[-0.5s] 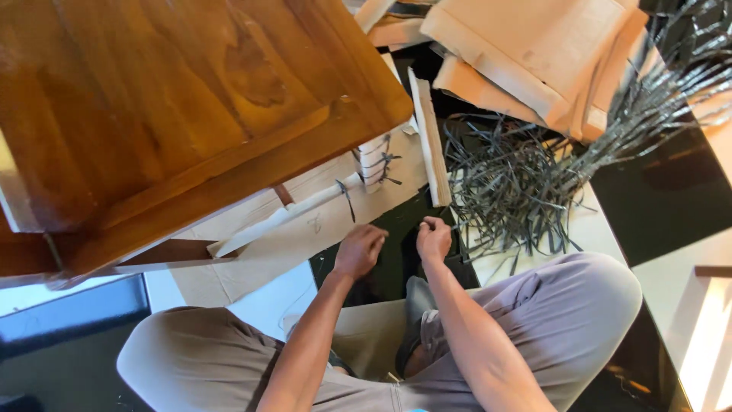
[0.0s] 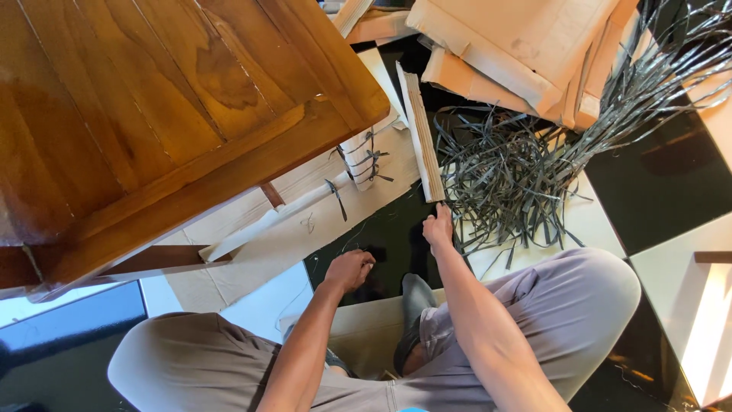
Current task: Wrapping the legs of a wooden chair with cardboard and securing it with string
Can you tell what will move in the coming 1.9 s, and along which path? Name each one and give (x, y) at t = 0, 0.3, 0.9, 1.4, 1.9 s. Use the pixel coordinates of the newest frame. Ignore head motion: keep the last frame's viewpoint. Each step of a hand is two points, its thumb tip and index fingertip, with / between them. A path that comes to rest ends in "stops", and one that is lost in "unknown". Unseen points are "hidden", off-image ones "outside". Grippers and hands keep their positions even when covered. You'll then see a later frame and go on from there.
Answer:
black plastic string strip: (441, 209) (394, 228) (356, 242) (359, 250) (345, 252)
left hand: (369, 267)/(372, 266) (364, 241)/(367, 238) (352, 239)/(353, 238) (348, 273)/(348, 273) (314, 225)/(315, 221)
right hand: (433, 216)/(438, 203) (401, 226)/(398, 215) (361, 247)/(356, 244) (367, 208)/(361, 216) (347, 228)/(343, 231)

